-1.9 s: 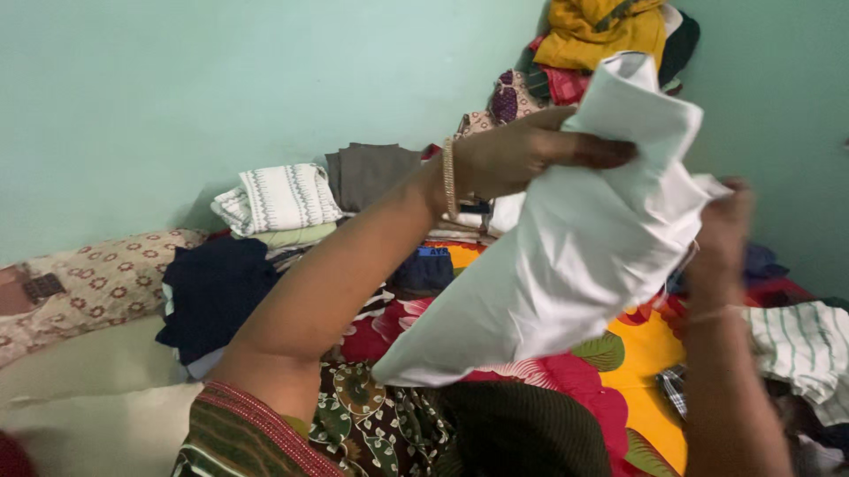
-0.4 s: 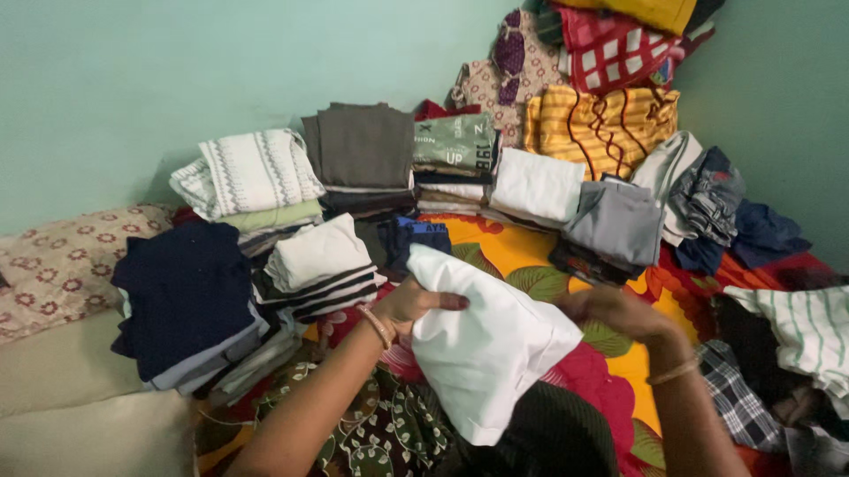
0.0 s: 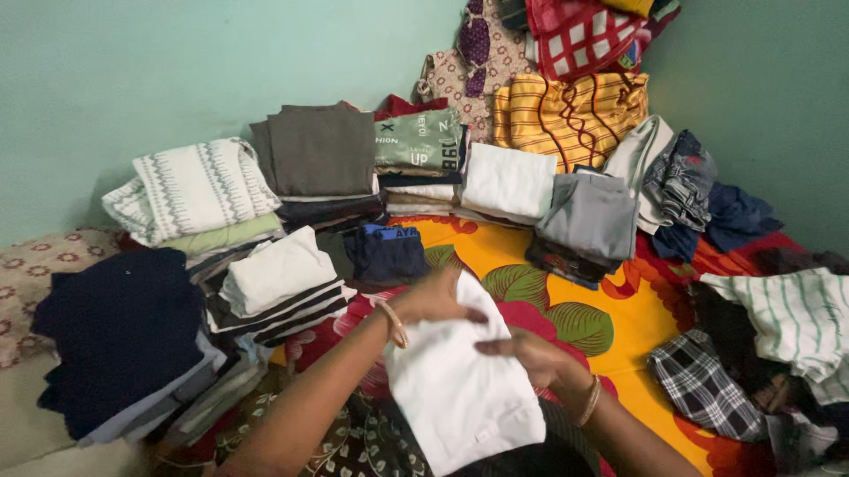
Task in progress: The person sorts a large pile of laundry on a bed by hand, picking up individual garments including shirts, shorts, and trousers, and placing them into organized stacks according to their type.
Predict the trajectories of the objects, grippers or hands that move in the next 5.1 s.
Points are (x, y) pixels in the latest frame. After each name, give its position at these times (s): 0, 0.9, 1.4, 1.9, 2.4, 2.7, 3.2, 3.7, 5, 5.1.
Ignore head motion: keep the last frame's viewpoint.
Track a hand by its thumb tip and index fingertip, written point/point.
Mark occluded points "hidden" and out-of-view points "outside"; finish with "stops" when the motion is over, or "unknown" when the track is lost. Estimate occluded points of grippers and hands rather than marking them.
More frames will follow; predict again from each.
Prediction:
plain white shirt: (464, 378) (524, 168) (516, 188) stops
white shirt with green stripes: (789, 318) (789, 318) (789, 318) (829, 338) (536, 307) (435, 288) (429, 303) (385, 308) (429, 291) (423, 299)
small white T-shirt: hidden hidden hidden outside (607, 296) (518, 262) (502, 276) stops
brown shorts: hidden hidden hidden hidden (628, 369) (518, 343) (504, 349) (486, 355) stops
black shorts: hidden hidden hidden (735, 334) (521, 366) (417, 347) hidden hidden hidden hidden
black and white plaid shorts: (703, 384) (703, 384) (703, 384) (703, 384) (646, 409) (524, 383) (489, 393) stops
cream trousers: hidden hidden hidden hidden (707, 334) (658, 302) (644, 316) stops
left hand: (480, 312)/(481, 297) (484, 336)/(473, 300) (514, 353)/(515, 308) (517, 358)/(516, 310) (489, 303)/(488, 301) (404, 294)/(397, 284) (405, 317)/(373, 300) (367, 295)/(384, 290) (386, 328)/(359, 309) (392, 330)/(355, 311)
right hand: (481, 346)/(468, 341) (509, 209)/(523, 170) (697, 337)/(774, 313) (743, 370)/(797, 352) (556, 370)/(558, 329) (449, 366)/(443, 316) (445, 303)/(471, 266) (419, 344)/(387, 318) (480, 255)/(499, 228) (472, 306)/(498, 284)

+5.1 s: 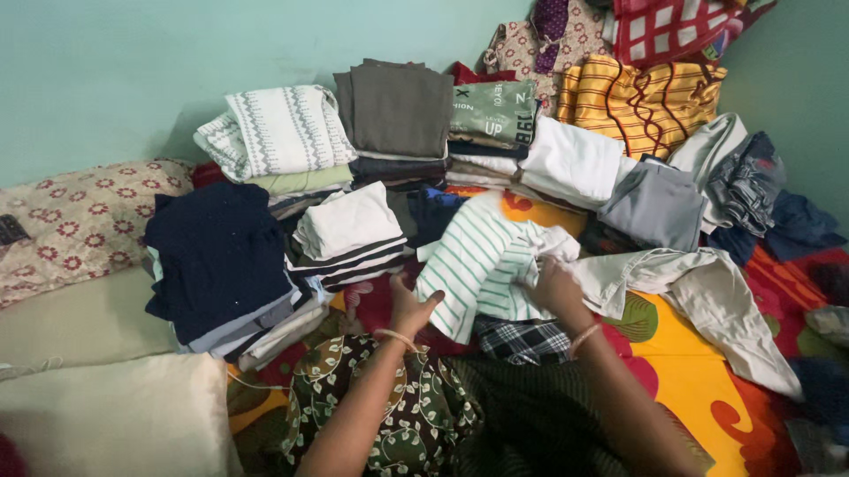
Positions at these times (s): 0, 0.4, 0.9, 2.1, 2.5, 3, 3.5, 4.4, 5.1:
white shirt with green stripes: (478, 265) (480, 265) (502, 234) (439, 263) (542, 198) (644, 190) (611, 141) (561, 203) (507, 309)
left hand: (444, 291)/(407, 270) (440, 305)/(435, 287) (514, 168)/(501, 138) (456, 200)/(436, 194) (509, 217)/(505, 154) (546, 145)/(531, 104) (542, 88)/(562, 70) (532, 167)/(528, 147) (461, 352)/(475, 354)
right hand: (520, 277)/(547, 259) (530, 282)/(541, 259) (570, 224)/(574, 188) (470, 267)/(477, 252) (548, 146)/(562, 133) (703, 95)/(714, 85) (713, 145)/(716, 126) (655, 162)/(642, 156) (594, 323)/(587, 318)

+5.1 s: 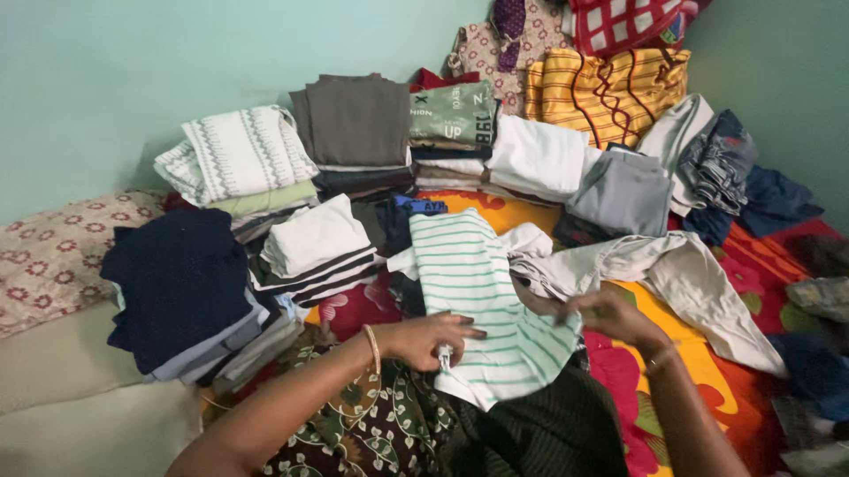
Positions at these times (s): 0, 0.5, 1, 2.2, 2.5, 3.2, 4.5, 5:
white shirt with green stripes: (484, 311) (467, 284) (465, 243) (436, 230) (380, 28) (252, 145) stops
small white T-shirt: (525, 244) (525, 244) (525, 244) (525, 244) (525, 244) (525, 244) (479, 278) (493, 248)
left hand: (438, 358)/(451, 359) (444, 346)/(459, 321) (432, 247)/(446, 244) (391, 233)/(405, 240) (380, 235)/(401, 232) (415, 241)/(420, 237) (431, 283)/(443, 280) (475, 253)/(485, 201)
right hand: (574, 320)/(566, 316) (497, 343)/(483, 290) (487, 244)/(489, 233) (468, 196)/(451, 196) (357, 95)/(366, 68) (352, 161)/(347, 146) (532, 264)/(546, 254) (506, 234)/(495, 209)

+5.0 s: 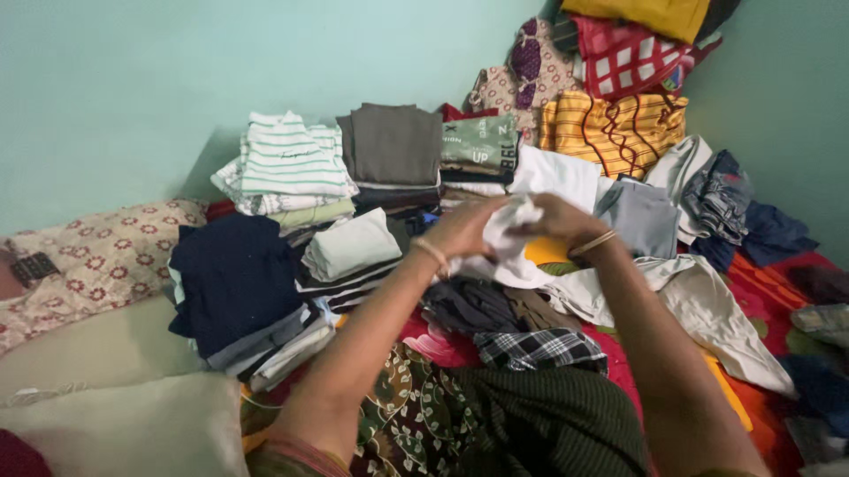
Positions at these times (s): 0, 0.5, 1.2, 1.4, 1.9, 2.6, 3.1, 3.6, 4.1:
small white T-shirt: (511, 242) (540, 133) (481, 280) (477, 267) (464, 249) (227, 165) (248, 248) (252, 257) (252, 257)
brown shorts: (537, 310) (537, 310) hidden hidden hidden hidden (506, 260) (514, 265) (525, 254)
left hand: (493, 249)/(503, 203) (496, 74)/(507, 64) (468, 371)/(484, 357) (469, 334)/(484, 316) (485, 287)/(477, 237) (241, 166)/(247, 151) (294, 297)/(275, 253) (421, 254)/(419, 238) (471, 266)/(471, 246)
right hand: (520, 233)/(510, 212) (622, 106)/(630, 102) (522, 273)/(518, 258) (504, 307)/(485, 266) (491, 272)/(494, 255) (467, 243)/(462, 232) (506, 294)/(518, 251) (515, 259)/(526, 268) (558, 247)/(537, 247)

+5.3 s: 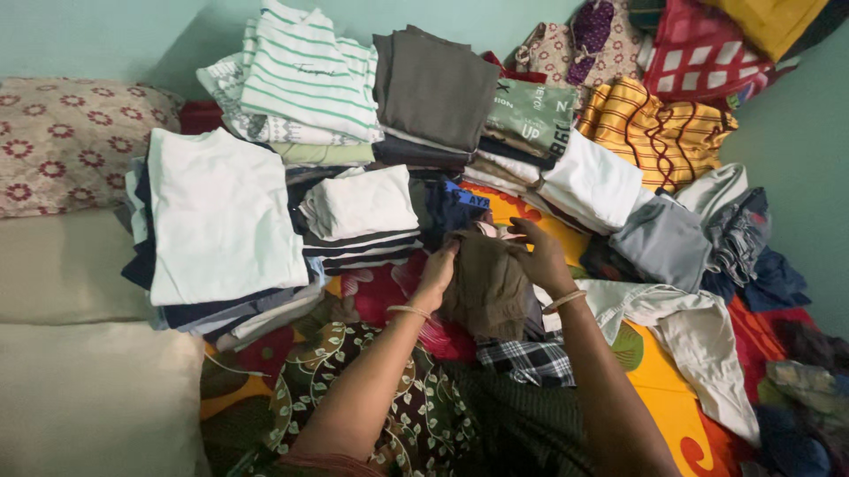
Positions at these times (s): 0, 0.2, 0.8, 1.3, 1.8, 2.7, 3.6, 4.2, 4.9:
brown shorts: (487, 285) (495, 290) (543, 260) (553, 187) (497, 166) (465, 209) stops
black shorts: (492, 305) (492, 305) (492, 305) (544, 306) (551, 286) (532, 300) (633, 326) (560, 336) (691, 227)
pale pink garment: (497, 232) (497, 232) (497, 232) (537, 259) (539, 251) (544, 265) stops
left hand: (455, 242)/(461, 246) (475, 267)/(474, 253) (475, 259)/(468, 245) (516, 323)/(497, 287) (512, 324)/(499, 296) (509, 314)/(492, 281) (583, 297)/(581, 284) (477, 295)/(477, 287) (490, 292)/(483, 287)
right hand: (510, 248)/(513, 221) (496, 264)/(491, 226) (578, 238)/(568, 229) (572, 165)/(565, 153) (488, 201)/(487, 182) (536, 232)/(544, 217) (691, 342)/(677, 324) (573, 336)/(564, 325) (677, 261)/(688, 236)

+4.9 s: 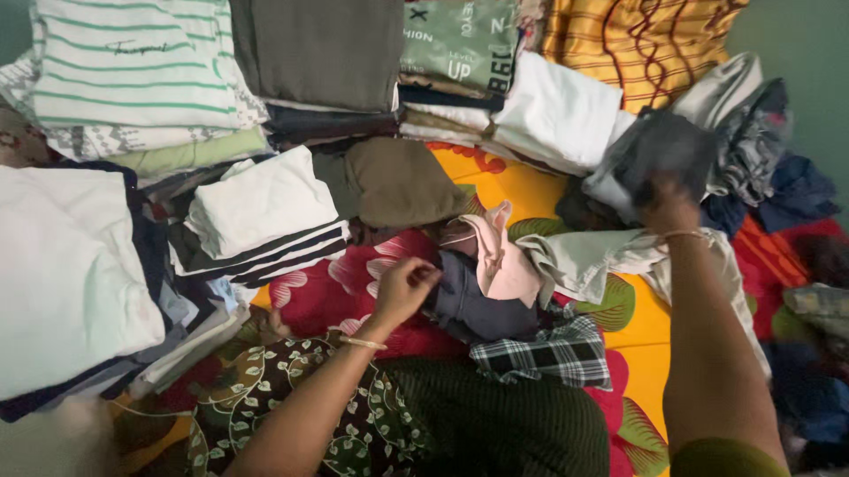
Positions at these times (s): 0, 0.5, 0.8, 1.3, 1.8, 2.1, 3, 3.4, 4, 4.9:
navy shorts with white lettering: (475, 302) (464, 292) (447, 287) (452, 297) (482, 296) (817, 187) (687, 136) (696, 136) (668, 152) (668, 152)
pale pink garment: (504, 258) (482, 233) (525, 239) (518, 247) (518, 247) (518, 247) (518, 247) (518, 247) (517, 252) (469, 246)
orange plaid shorts: hidden hidden hidden hidden (400, 308) (400, 308) (449, 292) (445, 294) (454, 294) (432, 306)
left hand: (433, 273)/(427, 268) (445, 286)/(441, 273) (415, 257)/(412, 253) (408, 272)/(398, 244) (409, 277)/(414, 267) (411, 265)/(400, 263) (414, 269)/(402, 261) (415, 269)/(401, 263) (416, 266)/(405, 260) (437, 265)/(433, 247)
right hand: (654, 196)/(665, 165) (489, 263)/(500, 233) (533, 261)/(546, 261) (504, 297)/(508, 285) (544, 279)/(537, 271) (822, 184)/(827, 167) (618, 179)/(635, 139) (649, 168)/(651, 147) (541, 236)/(546, 207) (446, 285)/(461, 232)

